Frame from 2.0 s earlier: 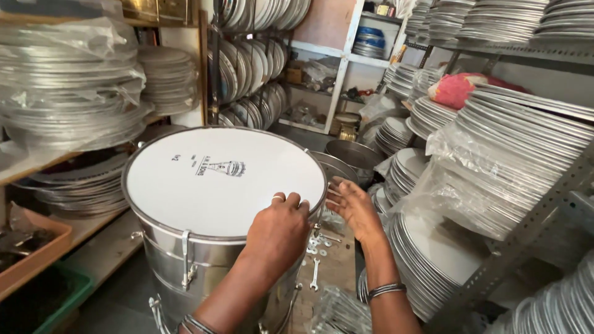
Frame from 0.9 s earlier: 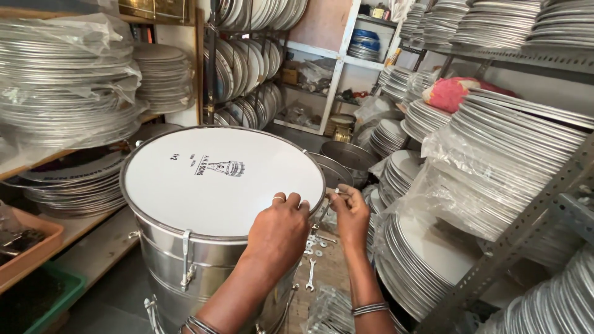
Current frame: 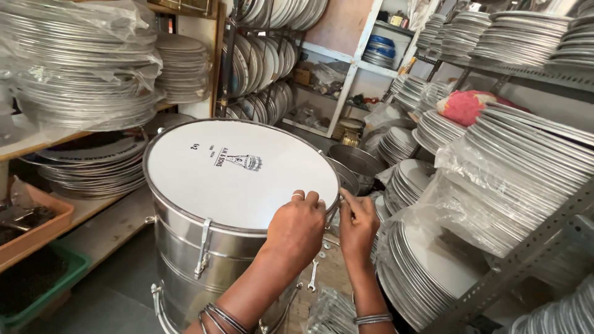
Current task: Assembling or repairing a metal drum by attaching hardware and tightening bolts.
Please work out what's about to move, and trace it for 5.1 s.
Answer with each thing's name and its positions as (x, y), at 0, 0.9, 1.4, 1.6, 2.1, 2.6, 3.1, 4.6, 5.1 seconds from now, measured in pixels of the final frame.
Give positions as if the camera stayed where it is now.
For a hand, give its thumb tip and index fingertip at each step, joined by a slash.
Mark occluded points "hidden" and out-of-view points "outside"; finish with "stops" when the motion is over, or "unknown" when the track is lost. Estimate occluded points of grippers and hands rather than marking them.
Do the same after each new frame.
left hand: (311, 225)/(313, 212) (314, 228)/(314, 215) (329, 221)/(322, 217) (333, 201)/(332, 196) (345, 187)/(344, 184) stops
right hand: (344, 201)/(344, 188) (345, 199)/(344, 194) (351, 192)/(348, 191) (352, 191)/(351, 186) (355, 205)/(354, 195) (331, 243)/(329, 229) (322, 242)/(322, 227) stops

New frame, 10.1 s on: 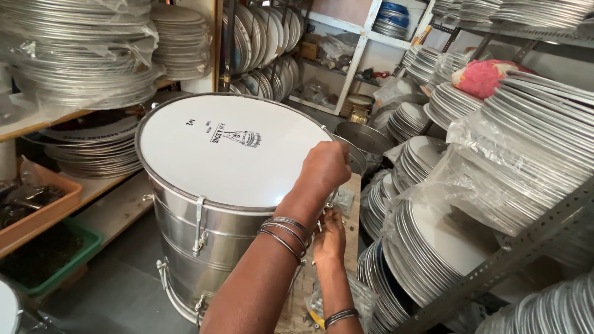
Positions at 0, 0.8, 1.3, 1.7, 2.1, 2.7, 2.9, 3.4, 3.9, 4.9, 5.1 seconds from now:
hooked metal tension rod: (154, 106) (154, 106) (154, 106) (154, 106) (154, 106) (154, 106) (154, 106) (154, 106) (150, 141) (159, 135) (154, 130)
left hand: (341, 165)/(344, 163) (342, 165)/(343, 162) (342, 165)/(344, 161) (341, 166)/(340, 161) (339, 201)/(331, 162) (60, 222)/(60, 201) (76, 219)/(75, 202) (112, 187)/(113, 179) (146, 163)/(149, 150) (148, 155)/(152, 149) (145, 144)/(150, 140)
right hand: (330, 210)/(326, 206) (331, 212)/(326, 205) (328, 213)/(328, 210) (349, 220)/(354, 211) (374, 219)/(375, 208) (239, 182)/(236, 171) (165, 151)/(162, 133) (152, 104)/(150, 96) (133, 116)/(146, 113) (143, 110)/(150, 108) (135, 109)/(139, 106)

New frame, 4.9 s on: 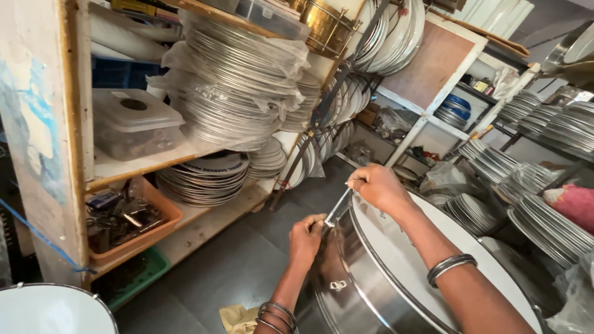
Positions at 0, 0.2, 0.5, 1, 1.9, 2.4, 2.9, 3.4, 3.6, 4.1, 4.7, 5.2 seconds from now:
steel drum with white head: (422, 278) (422, 278) (422, 278) (422, 278) (422, 278) (415, 295) (403, 290) (429, 299) (416, 297) (459, 314) (480, 321) outside
hooked metal tension rod: (339, 204) (340, 200) (336, 197) (336, 198) (329, 191) (327, 187) (309, 174) (320, 188) (325, 194) (341, 213) (366, 250) (365, 246)
left hand: (323, 220)/(324, 214) (328, 212)/(329, 206) (329, 213)/(330, 210) (328, 214)/(327, 211) (323, 214)/(322, 210) (308, 218)/(313, 214) (282, 210)/(294, 212) (294, 211)/(311, 201) (301, 227)/(292, 209) (330, 247)/(330, 246) (356, 276)/(354, 272) (356, 272)/(351, 273)
right hand: (351, 184)/(352, 182) (349, 184)/(348, 179) (346, 180)/(343, 175) (351, 184)/(348, 182) outside/(547, 327) outside outside outside/(576, 332) outside/(578, 323) (551, 326)/(547, 298) (548, 302)/(532, 275) outside

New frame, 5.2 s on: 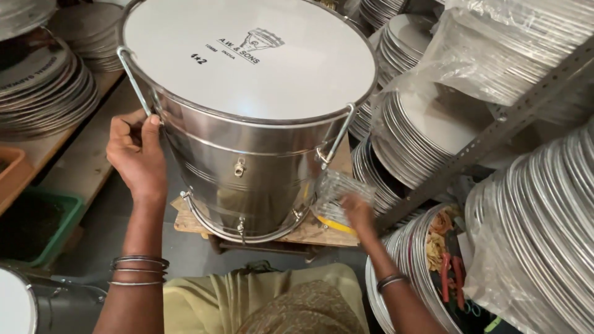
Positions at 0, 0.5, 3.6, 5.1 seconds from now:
left hand: (155, 117)/(150, 120) (151, 114)/(146, 111) (159, 169)/(138, 142) (149, 179)/(153, 168)
right hand: (347, 202)/(343, 200) (323, 228)/(319, 221) (340, 252)/(343, 256) (143, 45)/(120, 36)

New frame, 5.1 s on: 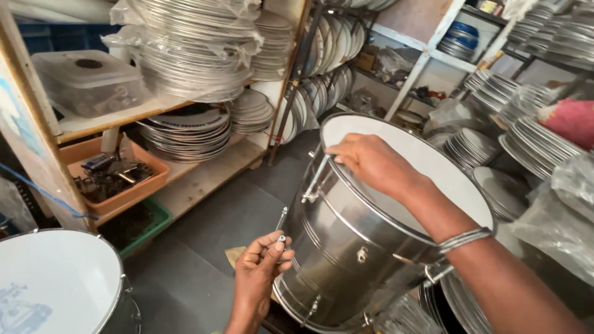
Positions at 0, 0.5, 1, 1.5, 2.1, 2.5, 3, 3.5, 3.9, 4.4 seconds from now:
small metal nut: (281, 239) (295, 210) (301, 207) (301, 205) stops
left hand: (278, 244)/(281, 234) (290, 215)/(292, 209) (298, 211)/(300, 205) (301, 209)/(302, 203) (301, 206)/(296, 194) (298, 207)/(288, 191) (301, 206)/(297, 199) (300, 206)/(297, 200) (301, 206)/(294, 199) (299, 209)/(292, 195)

